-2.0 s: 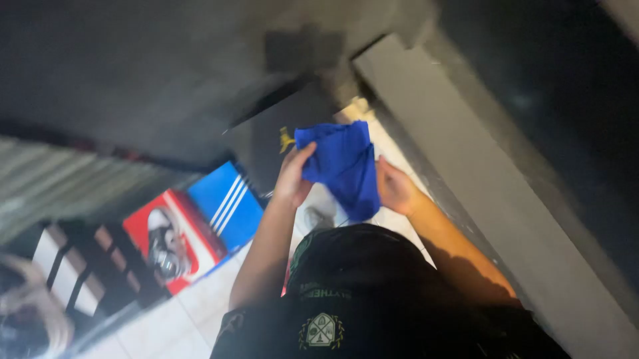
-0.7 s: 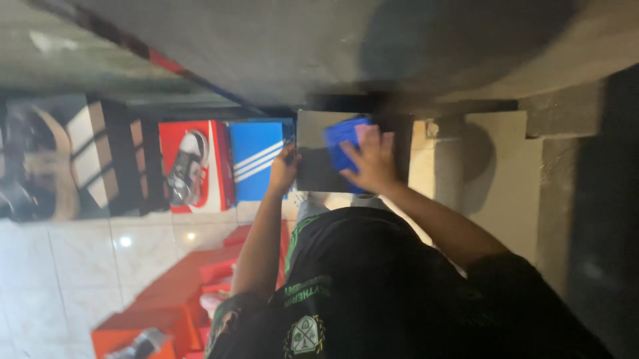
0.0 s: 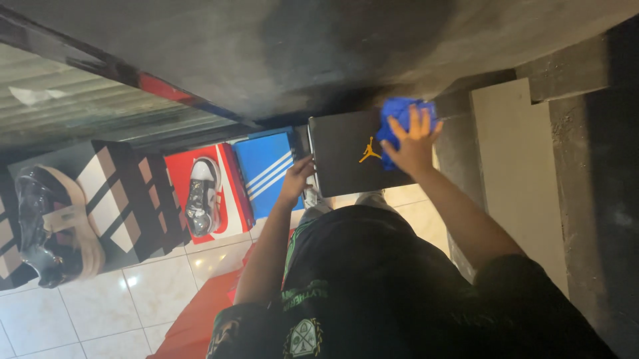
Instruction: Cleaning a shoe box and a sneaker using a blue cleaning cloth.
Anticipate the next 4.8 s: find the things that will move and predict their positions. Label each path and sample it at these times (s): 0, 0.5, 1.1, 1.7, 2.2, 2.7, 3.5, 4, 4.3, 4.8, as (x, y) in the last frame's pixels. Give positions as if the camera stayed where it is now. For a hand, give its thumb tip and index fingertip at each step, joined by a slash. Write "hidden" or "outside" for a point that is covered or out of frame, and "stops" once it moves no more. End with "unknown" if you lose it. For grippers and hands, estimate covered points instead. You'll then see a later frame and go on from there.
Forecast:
blue cleaning cloth: (405, 125) (371, 135) (361, 130) (338, 136) (358, 129) (417, 131) (417, 145) (342, 161) (418, 152) (370, 134)
left hand: (313, 164)/(313, 156) (317, 164)/(315, 156) (317, 162)/(314, 151) (317, 162)/(314, 153) (317, 162)/(314, 151) (318, 163)/(313, 153) (303, 170)/(305, 163) (303, 173)/(307, 166) (308, 175)/(311, 165) (316, 179)/(315, 165)
right hand: (386, 142)/(390, 118) (360, 155)/(355, 132) (352, 151)/(345, 128) (330, 156)/(322, 135) (340, 147)/(338, 124) (397, 145)/(402, 122) (398, 158)/(403, 137) (330, 178)/(327, 158) (398, 164)/(405, 143) (352, 148)/(351, 129)

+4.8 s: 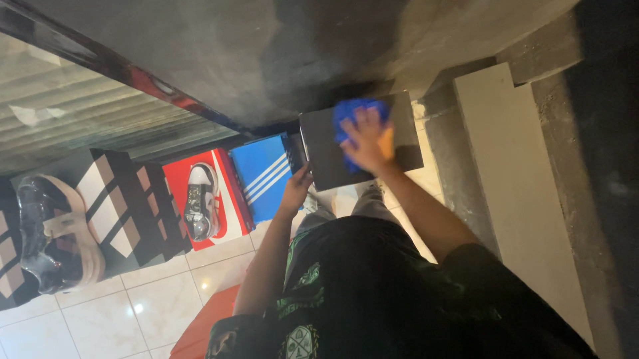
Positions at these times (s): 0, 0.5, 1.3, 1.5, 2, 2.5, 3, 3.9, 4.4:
blue cleaning cloth: (360, 126) (309, 135) (319, 145) (399, 121) (333, 158) (326, 154) (407, 129) (405, 129) (417, 149)
left hand: (312, 174)/(310, 162) (314, 177)/(314, 168) (314, 178)/(312, 166) (314, 177)/(309, 164) (314, 178)/(308, 168) (315, 176)/(311, 167) (327, 151)/(302, 144) (327, 148)/(302, 151) (327, 146)/(302, 150)
right hand: (344, 141)/(342, 122) (299, 154)/(293, 134) (310, 162)/(301, 145) (380, 133)/(381, 116) (326, 175)/(319, 158) (321, 170)/(314, 150) (401, 126)/(412, 106) (401, 115)/(396, 111) (408, 136)/(406, 126)

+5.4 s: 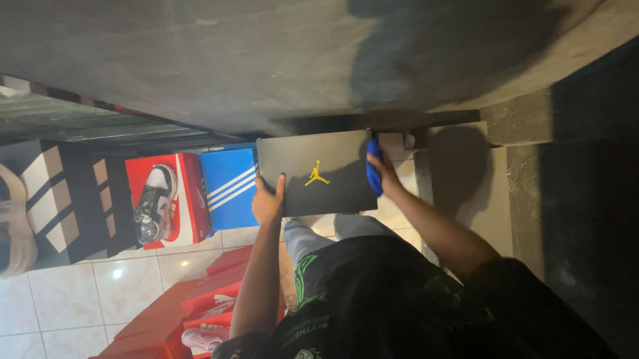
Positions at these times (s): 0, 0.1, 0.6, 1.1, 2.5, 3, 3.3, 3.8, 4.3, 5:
blue cleaning cloth: (374, 165) (377, 191) (373, 146) (355, 182) (258, 190) (269, 197) (256, 146) (260, 187) (260, 191) (260, 175)
left hand: (283, 176)/(260, 175) (283, 176)/(260, 176) (283, 177)/(263, 179) (280, 177)/(263, 176) (263, 192)/(256, 177) (279, 208)/(262, 189) (265, 151)/(254, 139) (273, 190)/(258, 174) (273, 197)/(258, 183) (274, 182)/(259, 172)
right hand: (366, 158)/(370, 148) (369, 179)/(373, 168) (366, 139)/(371, 129) (345, 192)/(360, 171) (304, 180)/(315, 153) stops

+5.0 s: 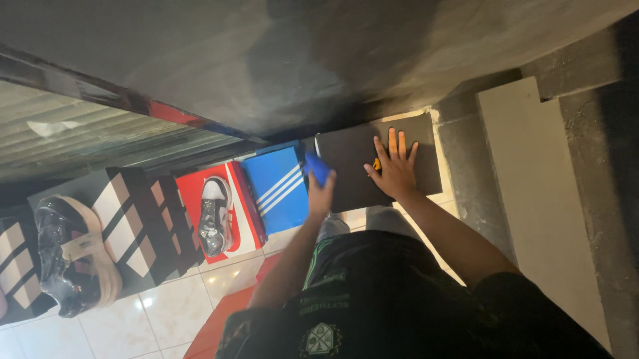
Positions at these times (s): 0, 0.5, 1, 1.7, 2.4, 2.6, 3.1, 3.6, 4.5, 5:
blue cleaning cloth: (318, 168) (325, 129) (387, 123) (393, 119) (398, 117) (340, 131) (400, 117) (372, 125) (410, 116) (326, 120)
left hand: (335, 171)/(313, 165) (353, 143)/(333, 124) (400, 108)/(384, 115) (411, 98)/(392, 102) (416, 102)/(400, 105) (358, 112)/(343, 117) (423, 96)/(410, 99) (389, 107)/(383, 111) (438, 93)/(419, 95) (347, 130)/(334, 120)
right hand: (365, 167)/(375, 137) (384, 173)/(385, 148) (388, 183)/(389, 152) (387, 181)/(389, 151) (388, 180)/(389, 150) (387, 181)/(388, 151) (389, 180)/(390, 152) (390, 182)/(390, 152) (387, 181)/(390, 155) (386, 178)/(387, 150)

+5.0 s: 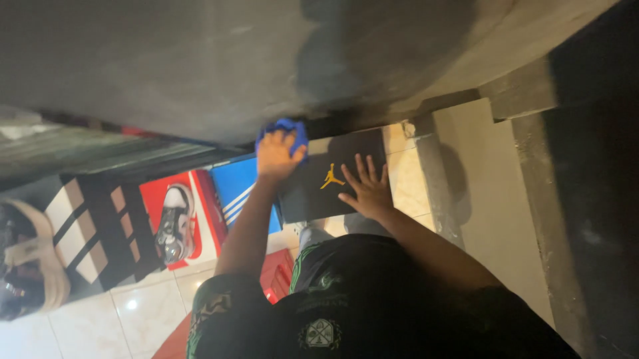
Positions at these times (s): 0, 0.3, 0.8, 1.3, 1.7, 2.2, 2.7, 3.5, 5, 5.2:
blue cleaning cloth: (284, 137) (300, 177) (323, 175) (323, 189) (323, 159) (342, 148) (365, 142) (383, 155) (367, 208) (385, 204)
left hand: (304, 148)/(293, 137) (321, 209)/(318, 182) (335, 211)/(339, 183) (285, 182)/(271, 163) (287, 182)/(278, 166) (285, 182)/(277, 165) (283, 183)/(275, 165) (280, 182)/(272, 165) (297, 183)/(274, 165) (296, 182)/(273, 165)
right hand: (340, 196)/(342, 168) (339, 196)/(341, 167) (344, 196)/(348, 164) (309, 210)/(305, 190) (308, 187)/(304, 162) (320, 175)/(319, 151) (343, 169)/(342, 146) (383, 150)/(381, 145) (372, 190)/(366, 184) (391, 190)/(383, 181)

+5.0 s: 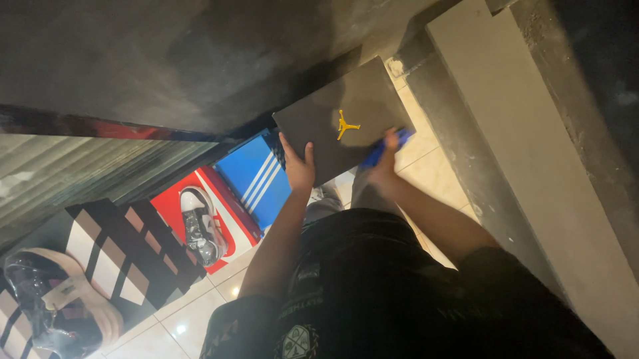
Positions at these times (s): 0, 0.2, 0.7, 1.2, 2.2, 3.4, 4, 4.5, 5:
blue cleaning cloth: (387, 148) (404, 137) (398, 144) (335, 180) (363, 166) (381, 153) (391, 154) (378, 172) (350, 84)
black Jordan shoe box: (344, 125) (342, 123) (344, 124) (345, 124) (342, 124) (343, 125) (344, 124) (349, 123) (340, 109)
left hand: (309, 144)/(279, 134) (308, 143)/(278, 133) (309, 143)/(280, 133) (306, 142)/(278, 132) (305, 143)/(277, 132) (306, 144)/(278, 133) (306, 144)/(278, 133) (311, 139)/(280, 127) (260, 120)/(261, 94)
right hand: (388, 126)/(378, 125) (407, 120)/(394, 116) (404, 120)/(386, 119) (347, 154)/(327, 155) (383, 140)/(359, 140) (407, 136)/(391, 143) (412, 140)/(396, 124) (395, 151)/(371, 138) (332, 108)/(338, 86)

